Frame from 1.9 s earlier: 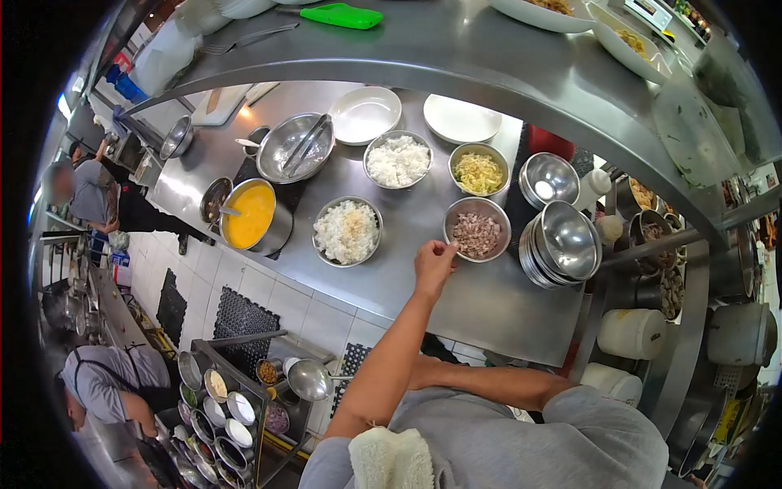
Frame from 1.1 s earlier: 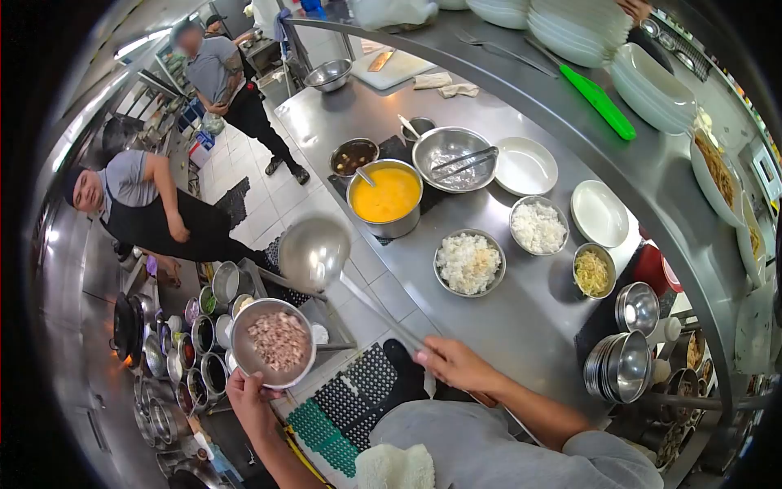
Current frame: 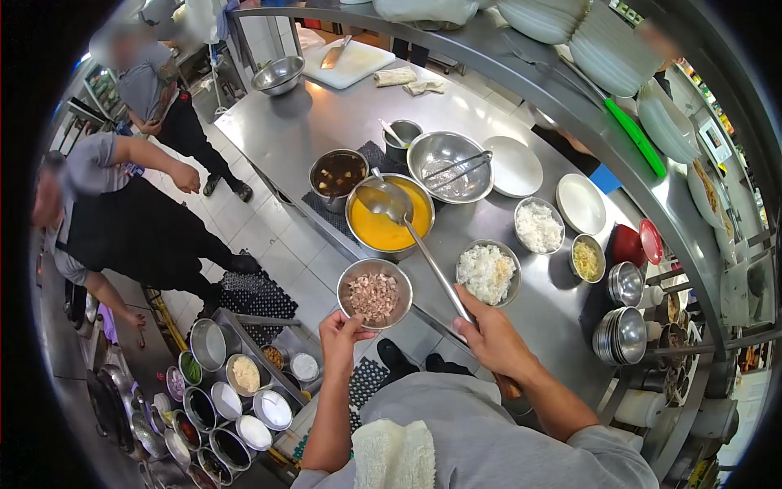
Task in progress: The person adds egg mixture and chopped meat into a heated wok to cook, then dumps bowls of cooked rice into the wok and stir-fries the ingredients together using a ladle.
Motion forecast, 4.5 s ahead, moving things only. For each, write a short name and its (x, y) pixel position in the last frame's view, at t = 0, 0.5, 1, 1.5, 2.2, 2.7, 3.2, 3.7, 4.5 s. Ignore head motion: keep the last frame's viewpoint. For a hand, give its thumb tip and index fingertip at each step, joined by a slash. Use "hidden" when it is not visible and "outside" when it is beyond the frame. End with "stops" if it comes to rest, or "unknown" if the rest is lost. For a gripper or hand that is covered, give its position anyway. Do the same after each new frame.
small steel bowl for chopped meat: (374, 295) (386, 288) (391, 288) (404, 287) (400, 288) (402, 294) (399, 290) (403, 291) (406, 293)
long steel ladle with wooden handle: (430, 263) (440, 270) (453, 264) (464, 257) (472, 248) (478, 257) (481, 271) (493, 277) (510, 312)
left hand: (358, 316)/(358, 322) (373, 310)/(371, 320) (379, 313)/(377, 323) (392, 310)/(393, 318) (391, 312)/(392, 321) (393, 316)/(395, 326) (395, 313)/(395, 323) (401, 313)/(402, 322) (406, 314)/(406, 320)
right hand: (461, 322)/(462, 289) (466, 297)/(452, 292) (469, 303)/(456, 285) (488, 274)/(479, 271) (502, 268)/(481, 265) (505, 276)/(490, 275) (509, 282)/(491, 284) (520, 287)/(501, 288) (536, 324)/(513, 320)

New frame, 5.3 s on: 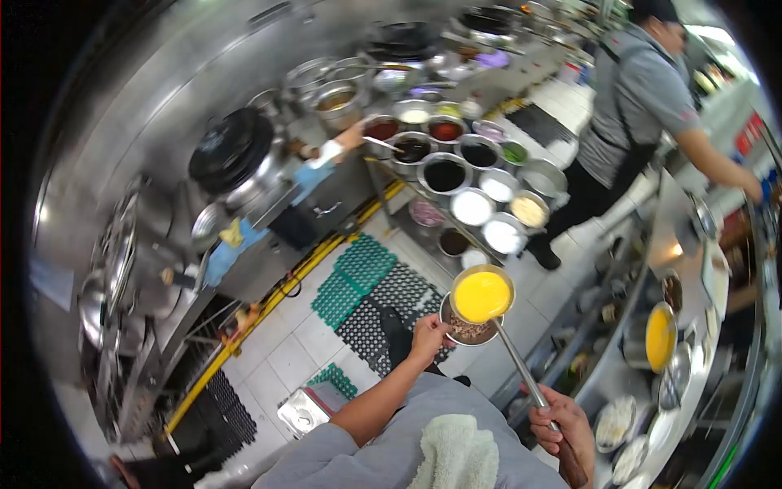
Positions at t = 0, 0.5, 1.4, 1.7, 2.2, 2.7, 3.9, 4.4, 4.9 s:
small steel bowl for chopped meat: (467, 328) (242, 194) (207, 227) stops
long steel ladle with wooden handle: (518, 363) (238, 147) (233, 140) (230, 141) (235, 144) (240, 134) (239, 132) (236, 142) (232, 143)
left hand: (449, 326)/(446, 330) (235, 213)/(234, 217) (206, 239)/(208, 241) (192, 213)/(200, 215) (130, 141)/(149, 142) (160, 152)/(184, 146) (302, 289)/(307, 291) (332, 303)/(336, 312) (321, 299)/(324, 302)
right hand: (543, 411)/(526, 389) (254, 146)/(253, 156) (246, 147)/(241, 138) (249, 150)/(242, 132) (258, 150)/(254, 140) (262, 136)/(259, 130) (256, 137)/(258, 135) (259, 142)/(258, 142) (254, 146)/(253, 143)

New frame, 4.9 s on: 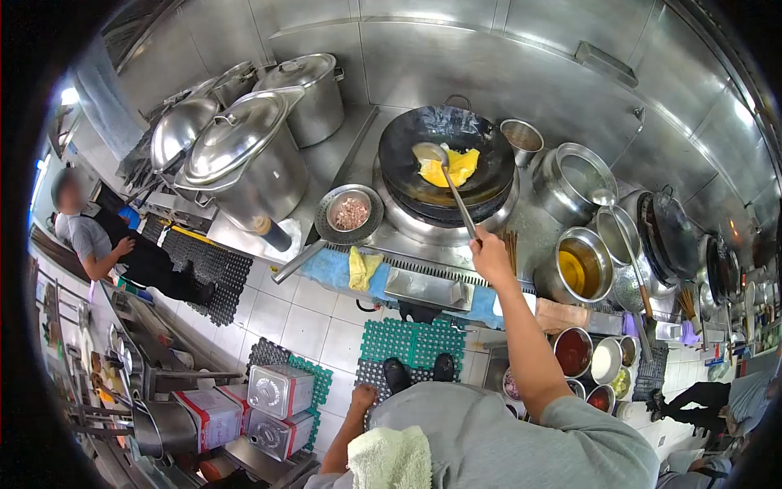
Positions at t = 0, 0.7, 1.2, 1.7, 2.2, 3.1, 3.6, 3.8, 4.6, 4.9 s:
long steel ladle with wooden handle: (459, 202) (484, 205) (464, 203) (475, 198) (475, 203) (472, 205) (449, 202) (463, 200) stops
left hand: (375, 389)/(376, 391) (376, 392)/(376, 397) (375, 393)/(375, 399) (377, 391)/(376, 394) (378, 392)/(376, 396) (380, 398)/(376, 398) (364, 389)/(367, 393) (351, 390)/(352, 393) (368, 377)/(369, 382) (409, 351)/(409, 354)
right hand: (476, 243)/(479, 232) (497, 248)/(500, 238) (481, 242)/(483, 237) (485, 244)/(490, 232) (485, 246)/(490, 238) (479, 246)/(482, 238) (472, 233)/(469, 229) (476, 231)/(472, 232) (464, 235)/(463, 234) (474, 235)/(477, 228)

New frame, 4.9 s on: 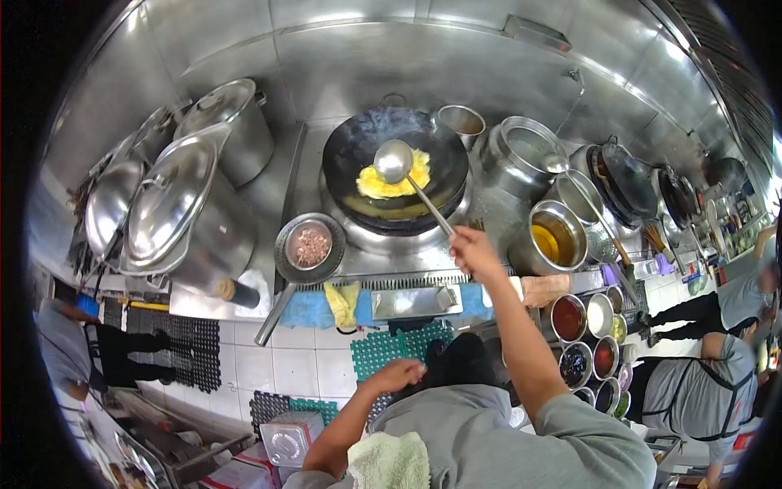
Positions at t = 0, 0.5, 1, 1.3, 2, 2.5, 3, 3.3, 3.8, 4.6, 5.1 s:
small steel bowl for chopped meat: (308, 244) (308, 244) (308, 244) (308, 244) (309, 243) (300, 186) (394, 129) (424, 127) (454, 168) outside hidden
long steel ladle with wooden handle: (430, 205) (514, 161) (464, 143) (436, 137) (403, 157) (445, 158) (521, 162) (549, 156) (581, 189) hidden hidden
large black wok: (395, 166) (396, 165) (394, 174) (395, 185) (398, 166) stops
left hand: (420, 370)/(419, 372) (416, 218)/(412, 218) (424, 230)/(417, 235) (421, 252)/(413, 258) (295, 259)/(286, 257) (286, 212)/(289, 214) (370, 149)/(369, 146) (374, 142)/(373, 136) (379, 181)/(381, 174) (501, 481)/(494, 479) outside
right hand: (453, 241)/(453, 233) (504, 247)/(501, 223) (499, 229)/(494, 209) (492, 236)/(493, 214) (461, 241)/(462, 224) (482, 253)/(488, 240) (515, 271)/(523, 262) (515, 258)/(521, 247) (492, 239)/(503, 230) outside outside

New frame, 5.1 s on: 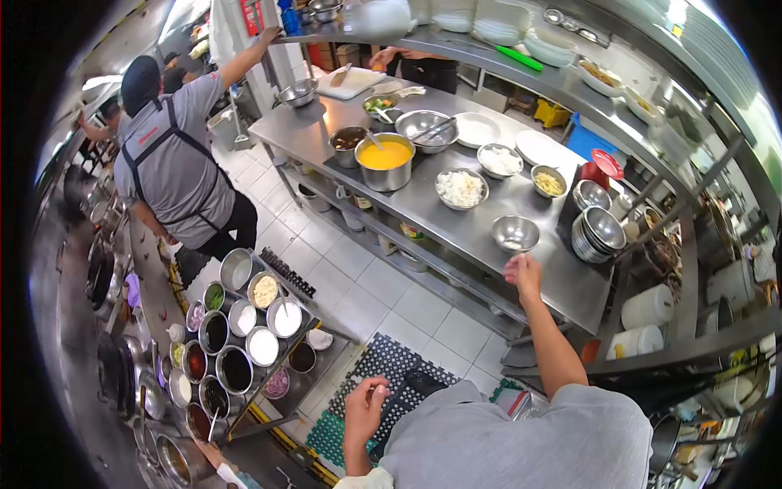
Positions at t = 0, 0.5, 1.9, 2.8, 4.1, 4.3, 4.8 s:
left hand: (380, 388)/(384, 384) outside outside outside outside outside outside
right hand: (515, 255)/(508, 264) (340, 402)/(343, 396) outside outside outside outside (225, 487)/(214, 482)

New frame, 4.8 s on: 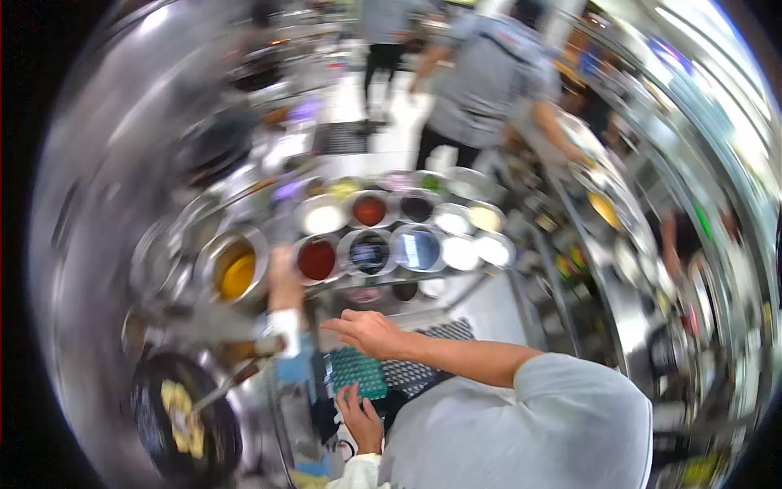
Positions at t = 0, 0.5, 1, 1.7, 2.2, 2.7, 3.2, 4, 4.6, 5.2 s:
long steel ladle with wooden handle: (217, 392) (217, 392) (217, 392) (217, 392) (203, 407) (210, 396) (199, 410) hidden hidden hidden
steel bowl for cooked rice: hidden (632, 264) (627, 270) (475, 377) outside (127, 428) outside (543, 429) (658, 309) (658, 309)
left hand: (365, 402)/(356, 387) (466, 337)/(465, 318) (543, 341)/(542, 334) (452, 406)/(448, 406) outside (150, 444)/(146, 442) outside (557, 409)/(561, 414) (640, 285)/(633, 287) (634, 264)/(633, 266)
right hand: (346, 341)/(332, 328) (618, 300)/(612, 302) (628, 286)/(628, 288) (461, 345)/(458, 337) (228, 399)/(218, 389) (258, 398)/(244, 386) (221, 388)/(202, 391) (342, 459)/(339, 475) (517, 403)/(518, 406) (491, 389)/(485, 392)

